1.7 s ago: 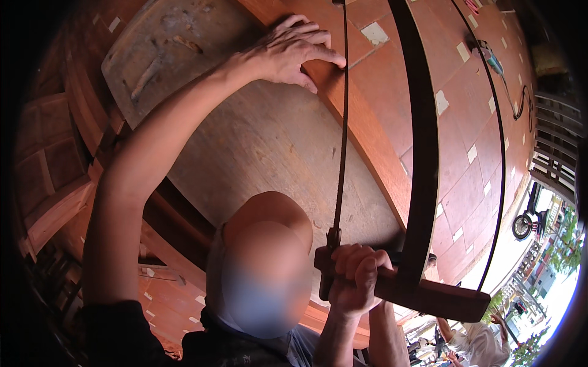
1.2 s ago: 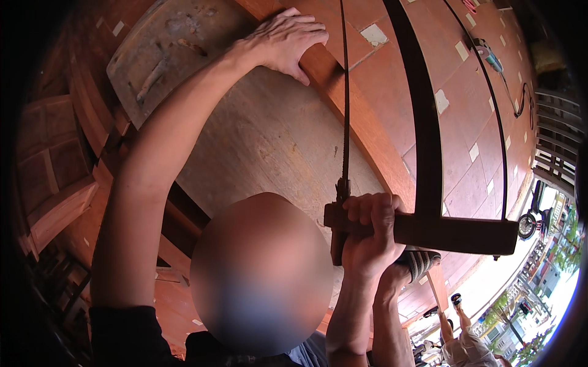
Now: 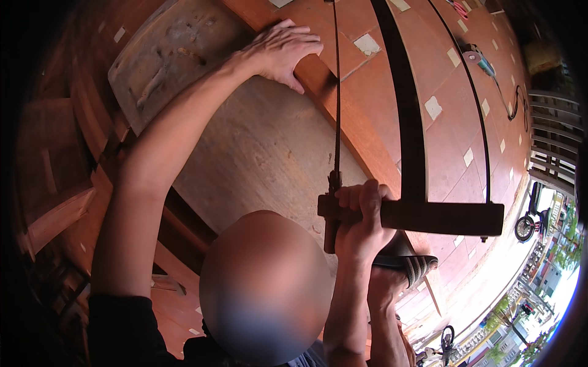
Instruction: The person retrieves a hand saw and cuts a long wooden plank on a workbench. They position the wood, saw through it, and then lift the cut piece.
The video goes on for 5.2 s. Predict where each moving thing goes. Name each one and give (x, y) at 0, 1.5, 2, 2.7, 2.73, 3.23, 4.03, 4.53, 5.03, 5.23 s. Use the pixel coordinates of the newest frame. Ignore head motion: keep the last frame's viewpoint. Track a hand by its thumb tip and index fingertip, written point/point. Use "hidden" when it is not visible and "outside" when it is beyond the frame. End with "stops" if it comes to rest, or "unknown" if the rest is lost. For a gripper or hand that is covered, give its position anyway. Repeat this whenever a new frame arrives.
wooden frame saw: (404, 73) (408, 81) (402, 61) (403, 79) (408, 86) (400, 58) (409, 88) (400, 52) (408, 94) (401, 62)
long reddish wooden plank: (367, 147) (370, 149) (370, 145) (368, 149) (370, 150) (364, 133) (371, 150) (365, 128) (371, 149) (368, 140)
right hand: (375, 193)/(366, 212) (380, 211)/(367, 231) (374, 167)/(365, 187) (376, 192)/(365, 213) (376, 211)/(364, 230) (373, 140)/(364, 163) (375, 217)/(363, 236) (374, 134)/(366, 154) (371, 237)/(360, 254) (374, 160)/(364, 180)

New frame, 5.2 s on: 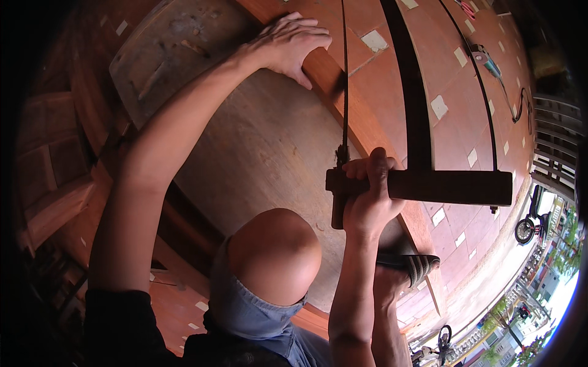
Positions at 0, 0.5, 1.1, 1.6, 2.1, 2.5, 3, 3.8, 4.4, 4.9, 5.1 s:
wooden frame saw: (407, 60) (410, 77) (508, 98) (476, 134) (449, 112) (448, 104) stops
long reddish wooden plank: (372, 138) (374, 146) (379, 150) (374, 147) (385, 184) (380, 178) (346, 135) (414, 236) hidden hidden hidden
left hand: (304, 81)/(316, 49) (303, 79)/(315, 47) (308, 89)/(322, 55) (308, 83)/(320, 54) (305, 85)/(320, 55) (301, 90)/(332, 46) (365, 193)/(395, 170) (379, 201)/(395, 178) unknown
right hand: (379, 158)/(369, 179) (376, 193)/(364, 208) (525, 220)/(520, 241) (488, 204)/(490, 218) (404, 154)/(413, 153) (439, 210)/(443, 212) (432, 241)/(416, 238) (428, 248)/(412, 263) unknown

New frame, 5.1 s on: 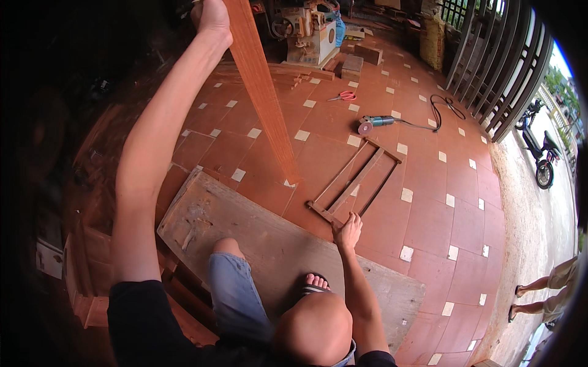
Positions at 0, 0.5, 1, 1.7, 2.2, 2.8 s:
long reddish wooden plank: (241, 32) (218, 102) (232, 206) (218, 187) (210, 180) (236, 199)
left hand: outside (152, 66)/(177, 63) (241, 217)/(267, 217) (221, 207)/(216, 217) (302, 245)/(305, 222) (318, 252)/(318, 233)
right hand: (334, 222)/(352, 210) (374, 224)/(391, 209) (426, 298)/(437, 289) (322, 258)/(334, 247) (324, 253)/(336, 240) (348, 267)/(357, 249)

